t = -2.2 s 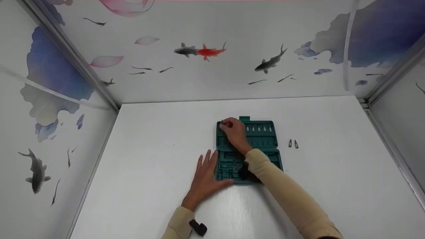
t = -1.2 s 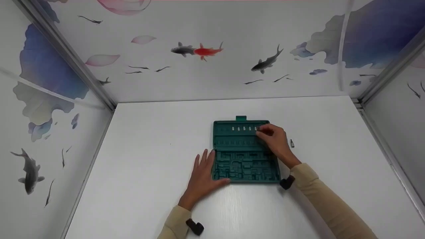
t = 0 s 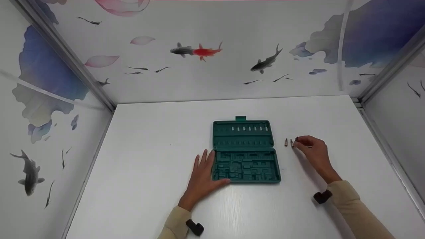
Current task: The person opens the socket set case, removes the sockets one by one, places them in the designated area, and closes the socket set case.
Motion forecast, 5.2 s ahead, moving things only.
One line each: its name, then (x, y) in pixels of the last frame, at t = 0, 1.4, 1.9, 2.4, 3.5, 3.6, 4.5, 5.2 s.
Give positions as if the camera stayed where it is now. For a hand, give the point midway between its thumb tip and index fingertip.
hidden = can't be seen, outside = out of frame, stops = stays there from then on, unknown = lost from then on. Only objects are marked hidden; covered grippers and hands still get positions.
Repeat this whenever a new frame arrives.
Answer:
right hand: (297, 141) (297, 143) (298, 142) (287, 136) (245, 132) (242, 131) (236, 128) (236, 128)

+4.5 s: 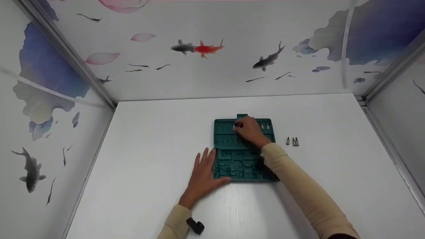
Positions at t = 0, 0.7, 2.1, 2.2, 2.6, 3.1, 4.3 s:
small silver bit socket: (234, 126) (235, 125) (275, 128) (279, 129) (292, 133) (300, 140) (300, 140)
right hand: (237, 126) (237, 126) (277, 129) (281, 130) (294, 133) (303, 141) (302, 142)

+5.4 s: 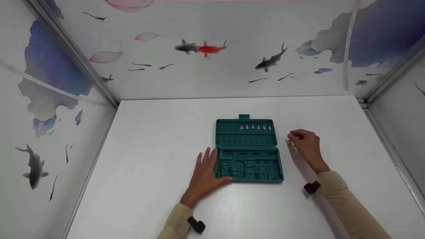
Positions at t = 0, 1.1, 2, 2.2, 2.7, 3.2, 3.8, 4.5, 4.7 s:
small silver bit socket: (258, 127) (259, 127) (259, 126) (259, 126) (266, 119) (286, 126) (306, 136) (308, 140) (308, 140)
right hand: (291, 135) (261, 128) (262, 126) (262, 127) (269, 120) (288, 127) (307, 136) (309, 143) (310, 143)

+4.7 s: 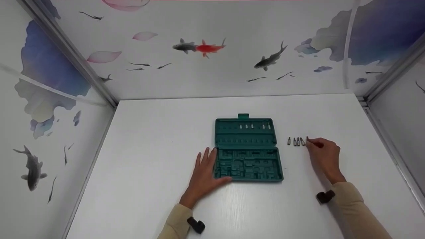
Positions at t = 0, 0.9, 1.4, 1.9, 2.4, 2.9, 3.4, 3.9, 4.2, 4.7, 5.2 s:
small silver bit socket: (264, 126) (264, 126) (264, 126) (264, 126) (263, 126) (264, 126) (265, 125) (264, 125) (267, 120) (283, 120) (304, 130)
right hand: (309, 142) (311, 136) (291, 131) (275, 129) (266, 127) (265, 129) (266, 127) (267, 127) (269, 122) (285, 121) (305, 130)

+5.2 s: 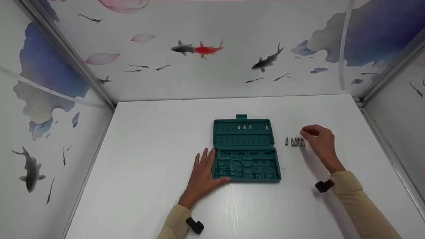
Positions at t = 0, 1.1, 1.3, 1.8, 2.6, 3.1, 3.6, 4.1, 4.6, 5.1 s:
small silver bit socket: (301, 131) (308, 141) (307, 141) (306, 142) hidden hidden hidden hidden hidden hidden
right hand: (303, 131) (309, 143) (309, 143) (310, 141) (281, 128) (270, 128) stops

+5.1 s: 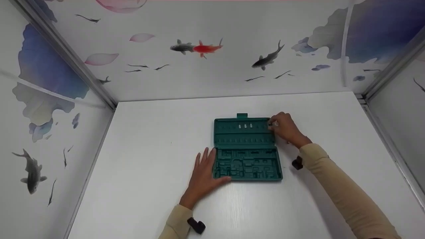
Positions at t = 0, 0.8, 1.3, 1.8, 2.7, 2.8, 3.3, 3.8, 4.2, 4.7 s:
small silver bit socket: (270, 124) (278, 119) (311, 126) (314, 139) (310, 139) stops
right hand: (271, 127) (280, 120) (312, 128) (315, 141) (313, 141) (313, 141) (313, 141) (302, 132) (281, 128) (263, 126)

